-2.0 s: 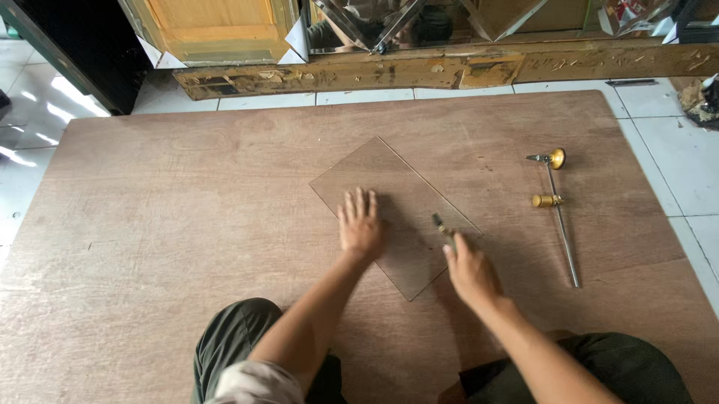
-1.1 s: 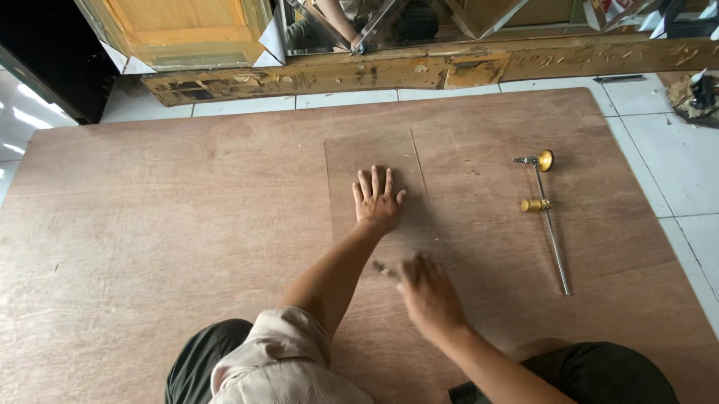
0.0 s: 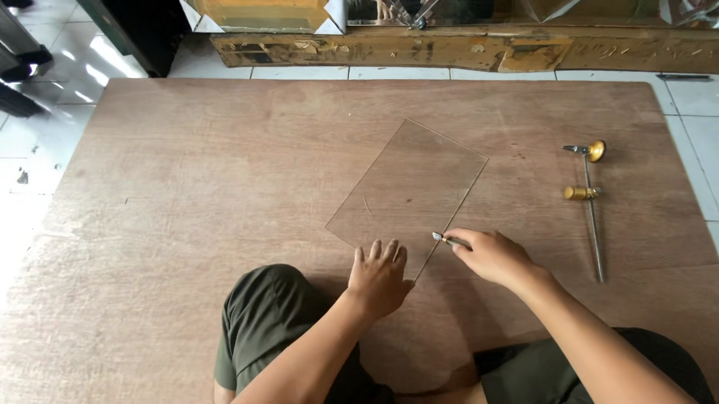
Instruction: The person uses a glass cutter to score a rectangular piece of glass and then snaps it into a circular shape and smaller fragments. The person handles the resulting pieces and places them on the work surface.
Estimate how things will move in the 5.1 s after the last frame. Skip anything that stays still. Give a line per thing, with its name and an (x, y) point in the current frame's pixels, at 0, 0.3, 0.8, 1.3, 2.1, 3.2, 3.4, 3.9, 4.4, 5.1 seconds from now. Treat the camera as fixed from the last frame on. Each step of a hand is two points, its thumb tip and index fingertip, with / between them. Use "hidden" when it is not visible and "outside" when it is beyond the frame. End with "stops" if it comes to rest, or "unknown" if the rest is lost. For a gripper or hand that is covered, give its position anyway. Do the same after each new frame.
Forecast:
rectangular clear glass sheet: (409, 196) (409, 196) (404, 200) (425, 204) (439, 207) (439, 207) (439, 207) (423, 205) (402, 197) (412, 200)
pen-style glass cutter: (456, 241) (445, 241) (463, 235) (497, 207) (465, 258) (473, 268) (485, 281) (480, 262) (464, 187) (483, 207)
left hand: (413, 284)/(403, 252) (405, 278)/(395, 237) (358, 224)/(342, 208) (368, 238)/(360, 231) (414, 269)/(409, 227) (414, 279)/(406, 228) (415, 279)/(407, 226) (427, 216)/(394, 193) (423, 208)/(399, 182) (409, 214)/(407, 179)
right hand: (456, 249)/(446, 240) (444, 246)/(435, 237) (451, 251)/(462, 244) (490, 205)/(486, 212) (463, 261)/(457, 252) (457, 278)/(463, 275) (479, 298)/(487, 285) (478, 265)/(478, 265) (462, 197)/(465, 196) (481, 218)/(484, 203)

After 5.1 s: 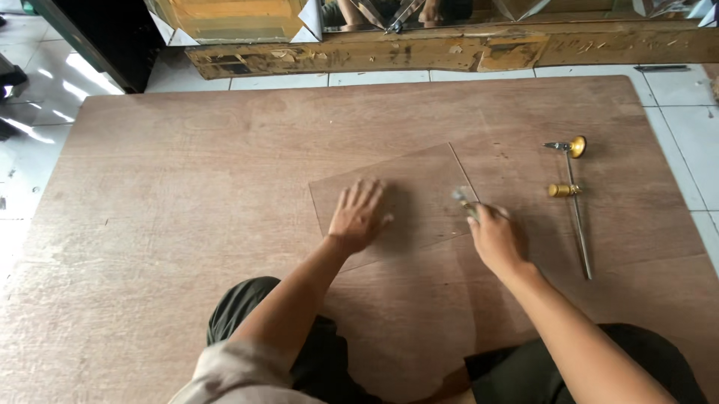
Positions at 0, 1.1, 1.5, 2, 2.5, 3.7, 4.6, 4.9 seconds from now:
pen-style glass cutter: (470, 210) (454, 236) (461, 245) (388, 253) (384, 252) (430, 264) (429, 259) (430, 252)
left hand: (396, 222)/(392, 187) (368, 250)/(368, 225) (366, 246)/(366, 222) (351, 240)/(340, 212) (348, 241)/(339, 214) (354, 223)/(333, 191) (382, 257)/(357, 209) (383, 256)/(358, 209)
right hand: (468, 222)/(471, 206) (453, 240)/(451, 243) (458, 255)/(455, 251) (387, 257)/(381, 255) (385, 258)/(387, 258) (442, 277)/(432, 251) (431, 268)/(421, 249) (429, 255)/(422, 251)

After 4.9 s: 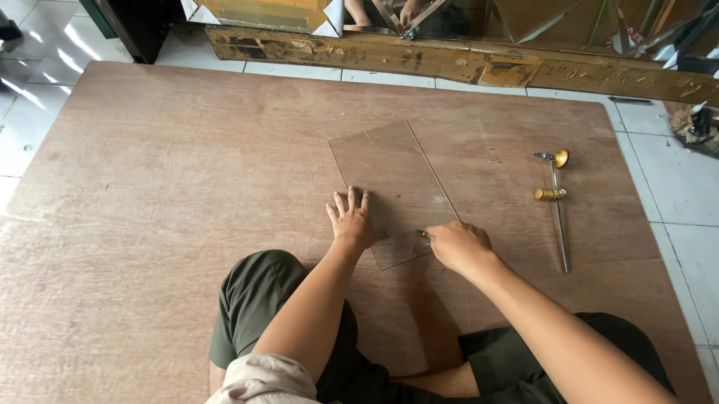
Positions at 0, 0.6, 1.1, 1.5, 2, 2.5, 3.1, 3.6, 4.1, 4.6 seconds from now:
rectangular clear glass sheet: (397, 193) (397, 193) (396, 194) (376, 192) (375, 188) (391, 194) (388, 194) (395, 191) (400, 192) (399, 197)
pen-style glass cutter: (435, 236) (438, 248) (470, 209) (418, 258) (419, 166) (463, 208) (491, 208) (487, 190) (499, 187) (501, 199)
left hand: (387, 239)/(366, 194) (387, 238)/(366, 193) (381, 200)/(353, 190) (368, 179)/(343, 166) (378, 211)/(345, 194) (377, 213)/(356, 179) (337, 199)/(314, 181) (347, 195)/(315, 201) (328, 192)/(315, 205) (371, 224)/(376, 244)
right hand: (435, 237)/(426, 235) (436, 261)/(438, 263) (463, 217)/(465, 223) (419, 258)/(430, 257) (419, 173)/(422, 157) (456, 215)/(457, 213) (487, 222)/(491, 216) (484, 192)/(486, 203) (492, 187)/(483, 199) (494, 196)/(488, 208)

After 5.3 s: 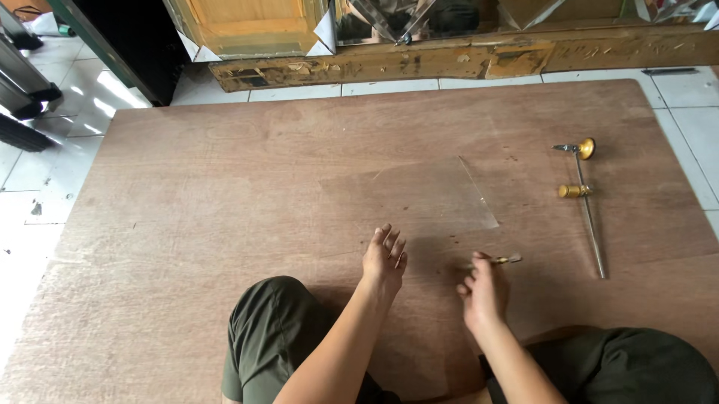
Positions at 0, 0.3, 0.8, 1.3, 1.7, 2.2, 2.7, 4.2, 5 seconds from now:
rectangular clear glass sheet: (404, 209) (406, 208) (408, 205) (407, 206) (408, 205) (410, 206) (412, 204) (425, 202) (397, 201)
pen-style glass cutter: (492, 261) (466, 262) (454, 252) (462, 248) (447, 255) (438, 256) (439, 259) (455, 256) (458, 242)
left hand: (379, 229)/(388, 225) (381, 232)/(389, 231) (384, 230)/(391, 228) (384, 230)/(392, 229) (385, 229)/(393, 227) (389, 229)/(396, 228) (392, 228)/(399, 227) (399, 234)/(403, 234) (386, 222)/(365, 225)
right hand: (474, 256)/(478, 254) (472, 256)/(461, 254) (473, 259)/(460, 260) (481, 258)/(466, 257) (468, 262)/(456, 266) (458, 263)/(447, 267) (459, 263)/(446, 267) (474, 263)/(463, 269) (474, 249)/(464, 249)

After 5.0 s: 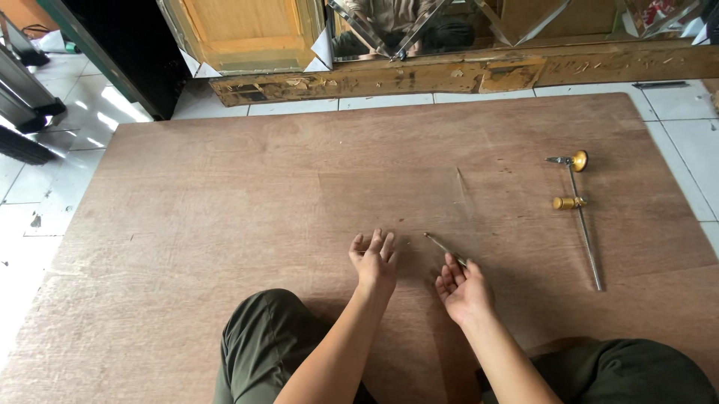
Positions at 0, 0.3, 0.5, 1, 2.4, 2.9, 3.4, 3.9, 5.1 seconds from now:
rectangular clear glass sheet: (391, 213) (386, 214) (384, 214) (379, 215) (401, 218) (400, 219) (396, 224) (404, 245) (412, 214)
pen-style glass cutter: (452, 254) (447, 248) (445, 247) (435, 250) (464, 256) (471, 253) (497, 244) (495, 228) (489, 249)
left hand: (379, 234)/(359, 237) (368, 233)/(353, 230) (365, 233)/(351, 230) (380, 236)/(353, 228) (364, 219)/(365, 214) (364, 218)/(366, 211) (362, 215)/(365, 209) (383, 223)/(391, 218) (363, 209)/(382, 207)
right hand: (468, 261)/(458, 261) (466, 259)/(454, 260) (464, 257)/(451, 257) (454, 258)/(443, 261) (483, 264)/(472, 264) (488, 263)/(477, 263) (517, 242)/(504, 243) (463, 248)/(449, 247) (484, 254)/(493, 249)

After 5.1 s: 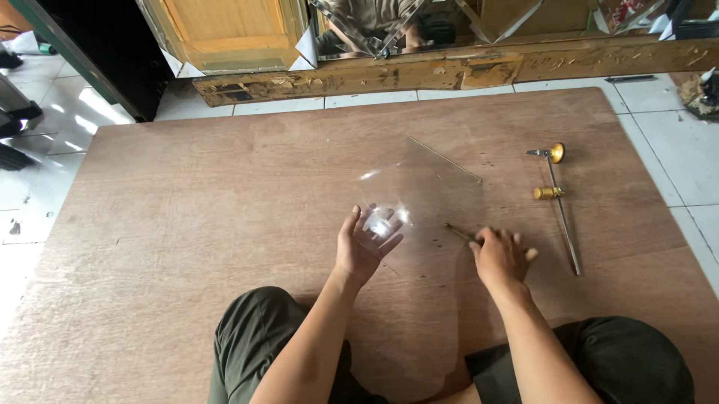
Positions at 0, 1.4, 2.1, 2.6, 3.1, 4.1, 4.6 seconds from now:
pen-style glass cutter: (476, 241) (459, 250) (466, 244) (475, 236) (468, 244) (465, 248) (444, 251)
left hand: (354, 206)/(372, 203) (348, 211)/(371, 206) (344, 216)/(370, 210) (345, 218)/(370, 210) (346, 217)/(371, 209) stops
right hand: (471, 246)/(480, 241) (472, 259)/(458, 254) (482, 254)/(468, 248) (489, 247)/(475, 238) (482, 252)/(464, 244) (480, 255)/(463, 252) (462, 259)/(447, 257)

